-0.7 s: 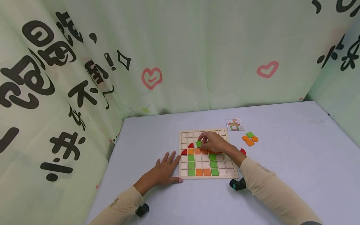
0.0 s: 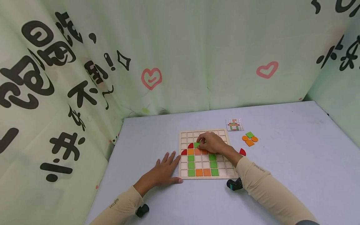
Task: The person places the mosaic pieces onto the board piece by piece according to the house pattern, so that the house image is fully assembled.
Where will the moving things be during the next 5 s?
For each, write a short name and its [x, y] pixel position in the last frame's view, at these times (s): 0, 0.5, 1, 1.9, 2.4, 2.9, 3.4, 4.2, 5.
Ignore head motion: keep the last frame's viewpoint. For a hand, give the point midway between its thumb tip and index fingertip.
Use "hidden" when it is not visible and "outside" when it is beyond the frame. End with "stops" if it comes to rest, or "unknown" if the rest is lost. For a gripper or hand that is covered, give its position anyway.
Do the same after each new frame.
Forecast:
green square tile: [250, 135] [250, 135] [250, 135] [250, 135] [250, 135] [250, 134] [249, 134] [241, 132] [227, 138]
right hand: [202, 144] [201, 144] [201, 145] [230, 138] [251, 133] [252, 134] [252, 134] [244, 132] [229, 138]

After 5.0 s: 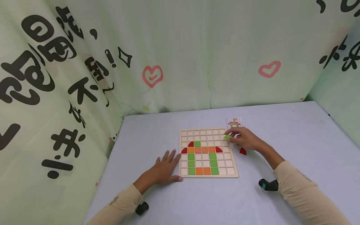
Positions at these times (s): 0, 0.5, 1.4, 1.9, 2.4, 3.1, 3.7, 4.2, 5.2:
green square tile: [227, 137] [216, 141] [205, 143] stops
right hand: [230, 137] [220, 141] [209, 142] [208, 143] [208, 142] [210, 142] [231, 138] [244, 145] [244, 151]

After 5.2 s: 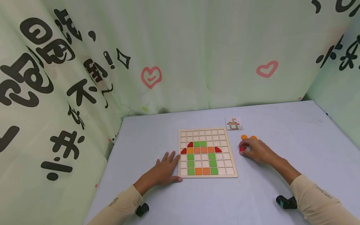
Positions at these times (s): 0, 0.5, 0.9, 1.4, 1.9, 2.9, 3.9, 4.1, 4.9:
red quarter-circle tile: [242, 150] [240, 149] [235, 147] [227, 146] [216, 144] [210, 142] stops
right hand: [243, 151] [241, 150] [237, 148] [230, 147] [221, 144] [214, 142] [214, 143] [214, 142] [231, 139]

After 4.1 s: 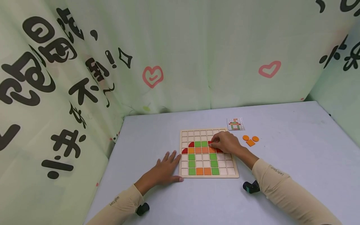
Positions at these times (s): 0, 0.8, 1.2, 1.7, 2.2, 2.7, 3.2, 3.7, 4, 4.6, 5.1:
orange square tile: [250, 142] [250, 142] [250, 142] [249, 142] [249, 142] [246, 140] [234, 140] [226, 137] [223, 137] [216, 137] [208, 137]
right hand: [215, 143] [233, 139] [250, 140] [252, 141] [251, 141] [247, 140] [238, 139] [230, 138] [227, 137] [220, 137] [212, 137]

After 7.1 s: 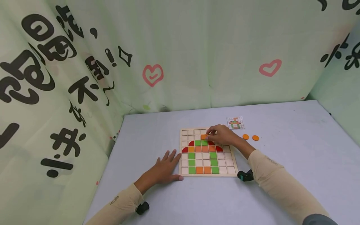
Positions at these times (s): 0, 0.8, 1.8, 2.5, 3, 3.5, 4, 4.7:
orange round tile: [246, 137] [246, 137] [244, 135] [230, 134] [220, 134] [213, 133] [207, 131] [204, 131]
right hand: [211, 136] [248, 134] [245, 136] [233, 135] [223, 134] [216, 133] [211, 131] [207, 131]

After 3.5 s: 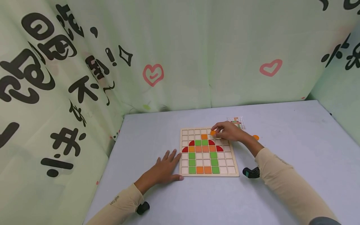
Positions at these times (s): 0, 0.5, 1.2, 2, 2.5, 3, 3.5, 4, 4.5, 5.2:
orange round tile: [213, 133] [207, 131] [204, 131] stops
orange round tile: [256, 137] [256, 137] [256, 137] [256, 137] [256, 137] [256, 137] [256, 137] [253, 136] [242, 135] [231, 132]
right hand: [217, 133] [211, 131] [207, 130] [212, 129] [238, 130] [258, 136] [258, 137] [252, 137] [244, 135] [235, 132]

